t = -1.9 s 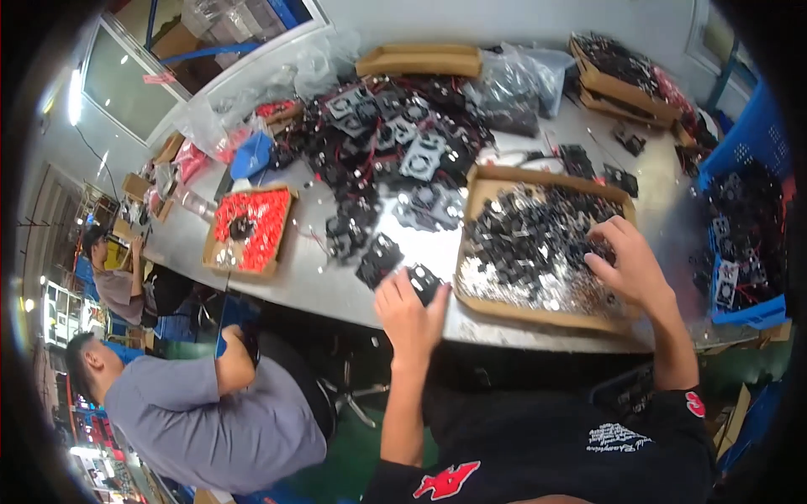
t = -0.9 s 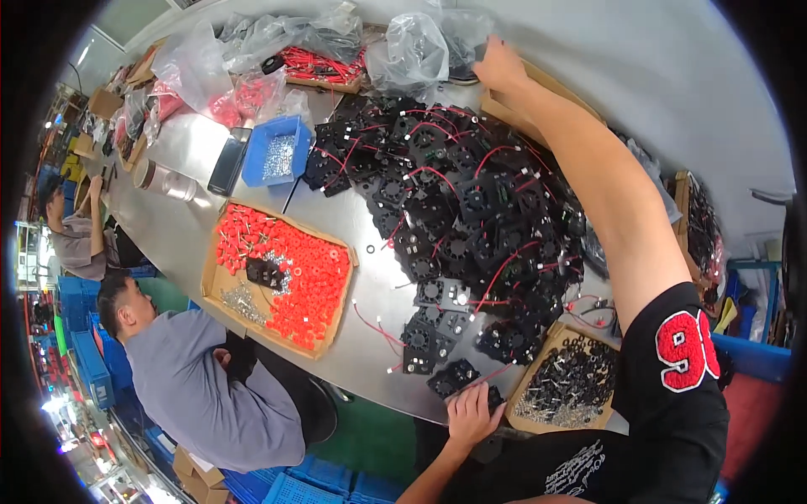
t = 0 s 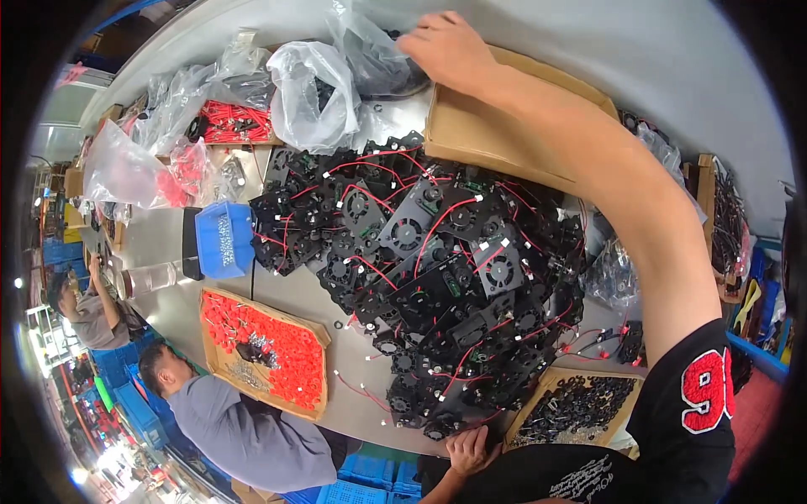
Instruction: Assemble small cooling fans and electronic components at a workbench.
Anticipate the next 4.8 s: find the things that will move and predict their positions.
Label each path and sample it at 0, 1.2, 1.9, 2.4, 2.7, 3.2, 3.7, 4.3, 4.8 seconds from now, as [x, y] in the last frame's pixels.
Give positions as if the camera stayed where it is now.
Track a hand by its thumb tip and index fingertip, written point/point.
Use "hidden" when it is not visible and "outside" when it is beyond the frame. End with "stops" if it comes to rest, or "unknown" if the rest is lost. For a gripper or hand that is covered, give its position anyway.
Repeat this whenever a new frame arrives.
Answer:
shallow empty cardboard tray: [517, 123] [517, 123] [558, 120] [685, 366] [652, 405] [631, 372] [642, 399] [644, 407] [642, 434]
whitish plastic bag with a few parts: [313, 96] [313, 96] [313, 96] [313, 96] [313, 96] [313, 96] [313, 96] [288, 91] outside
left hand: [502, 442]/[489, 427] [509, 439]/[495, 421] [513, 438]/[507, 422] [533, 374]/[518, 368] [524, 367]/[511, 363] [511, 379]/[502, 378] [354, 155]/[333, 173] [198, 53]/[187, 64] unknown
right hand: [420, 51]/[411, 38] [399, 75]/[411, 57] [650, 138]/[650, 153] [666, 438]/[669, 431] [631, 453]/[629, 452] [606, 418]/[606, 418] [632, 415]/[645, 417] [644, 415]/[653, 408] outside

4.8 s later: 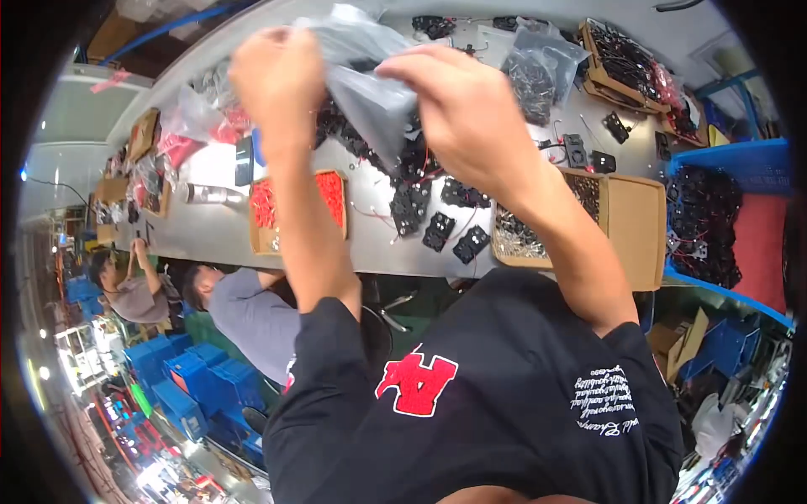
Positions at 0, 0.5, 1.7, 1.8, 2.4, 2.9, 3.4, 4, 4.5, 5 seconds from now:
whitish plastic bag with a few parts: [363, 82] [429, 237] [491, 232] [485, 236] [483, 229] [477, 223] [478, 228] [479, 239] [479, 249] [473, 268]
left hand: [299, 29]/[295, 41] [477, 205]/[476, 220] [478, 205]/[471, 209] [473, 203]/[465, 208] [469, 203]/[460, 205] [458, 203]/[449, 208] [460, 206]/[450, 210] [463, 220]/[455, 223] [466, 241]/[457, 243] [458, 259]/[449, 259]
right hand: [425, 86]/[393, 69] [443, 243]/[436, 236] [475, 192]/[456, 200] [472, 193]/[454, 200] [466, 197]/[454, 208] [459, 197]/[447, 206] [464, 204]/[447, 207] [468, 205]/[457, 206] [458, 248]/[459, 240] [463, 269]/[452, 252]

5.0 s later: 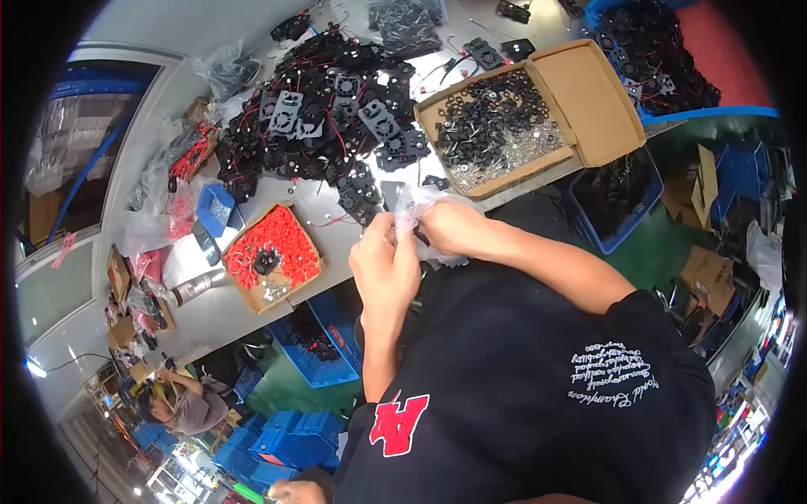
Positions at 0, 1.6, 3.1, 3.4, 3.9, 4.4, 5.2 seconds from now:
whitish plastic bag with a few parts: [426, 220] [419, 279] [269, 172] [252, 176] [260, 178] [261, 176] [200, 154]
clear plastic bag full of black washers: [228, 71] [228, 71] [228, 71] [226, 85] [233, 86] [235, 83] [228, 84]
left hand: [408, 219]/[402, 223] [421, 286]/[420, 286] [262, 224]/[268, 225] [230, 226]/[241, 228] [234, 228]/[246, 228] [233, 227]/[243, 226] [154, 168]/[161, 170]
right hand: [430, 224]/[413, 214] [431, 273]/[417, 266] [232, 64]/[231, 49] [244, 88]/[237, 89] [239, 75]/[238, 70] [235, 70]/[236, 70] [237, 79]/[240, 62]

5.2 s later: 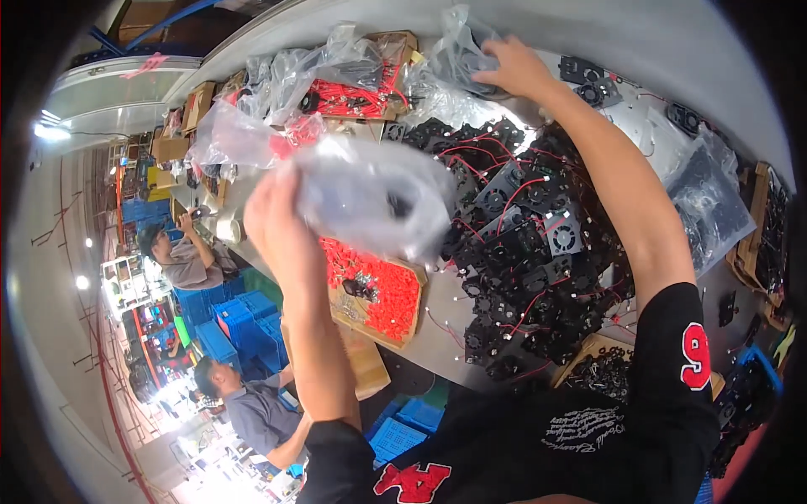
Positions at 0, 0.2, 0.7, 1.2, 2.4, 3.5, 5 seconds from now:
whitish plastic bag with a few parts: [376, 199] [377, 95] [394, 55] [408, 43] stops
clear plastic bag full of black washers: [464, 55] [467, 54] [549, 45] [471, 356] [455, 474] [470, 400] [635, 385]
left hand: [290, 168]/[300, 162] [309, 67]/[316, 75] [374, 16]/[387, 29] [427, 321]/[471, 286] [439, 416]/[490, 393] [441, 372]/[472, 366] [631, 355]/[648, 346]
right hand: [480, 61]/[496, 38] [486, 66]/[496, 58] [588, 25]/[590, 19] [485, 455]/[492, 437] outside [453, 391]/[465, 375] [700, 422]/[691, 418]

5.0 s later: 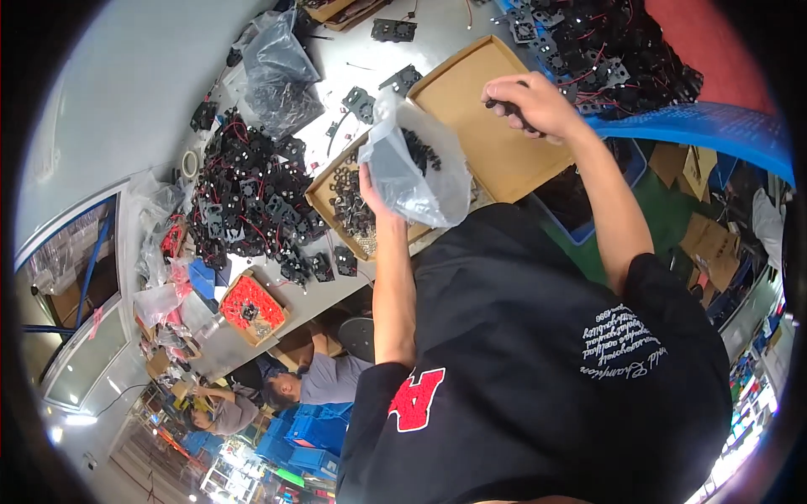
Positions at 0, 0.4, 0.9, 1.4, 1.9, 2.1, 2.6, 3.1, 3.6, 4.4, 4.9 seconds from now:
clear plastic bag full of black washers: [416, 164] [378, 204] [397, 201] [392, 209] [392, 201] [392, 190] [409, 182] [403, 186] [354, 241] [347, 245] [356, 243]
handful of black washers: [511, 111] [483, 121] stops
handful of black washers: hidden hidden hidden hidden hidden hidden [414, 167] [503, 116] [517, 117] [491, 116] [491, 116]
left hand: [364, 160]/[384, 136] [340, 200]/[355, 170] [344, 194]/[362, 170] [352, 195]/[374, 170] [350, 195]/[366, 174] [351, 186]/[367, 165] [365, 174]/[388, 155] [357, 180]/[376, 160] [322, 228]/[335, 205] [317, 243]/[327, 219] [322, 241]/[333, 216]
right hand: [493, 87]/[488, 101] [483, 128]/[483, 102] [495, 126]/[495, 113] [384, 213]/[381, 188] [381, 203]/[383, 195] [382, 191]/[383, 183] [401, 168]/[409, 171] [487, 98]/[491, 109] [527, 93]/[526, 95] [525, 122]/[529, 119] [506, 127]/[511, 119]

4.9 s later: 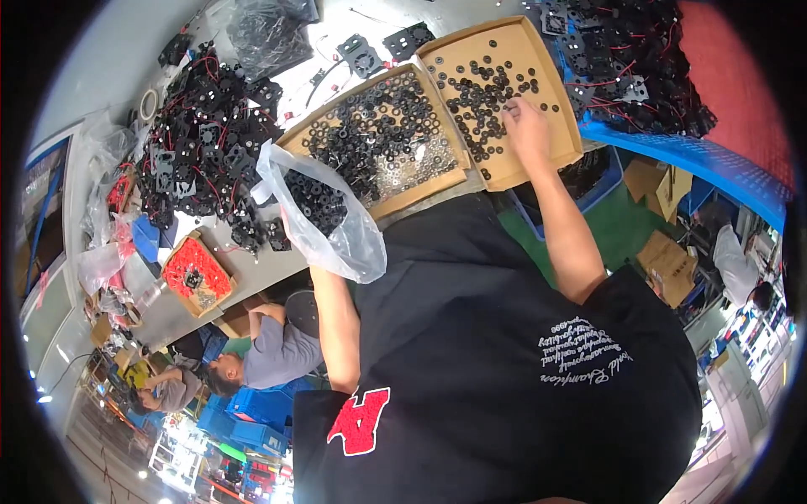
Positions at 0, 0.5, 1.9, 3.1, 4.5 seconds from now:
clear plastic bag full of black washers: [320, 212] [317, 212] [322, 215] [342, 197] [454, 115]
left hand: [282, 205]/[298, 177] [283, 206]/[295, 181] [281, 211]/[296, 184] [297, 183]/[316, 153] [410, 80]/[435, 77]
right hand: [505, 109]/[512, 103] [512, 114]/[519, 110] [414, 111]/[415, 99] [348, 208]/[334, 181] [515, 101]/[506, 109]

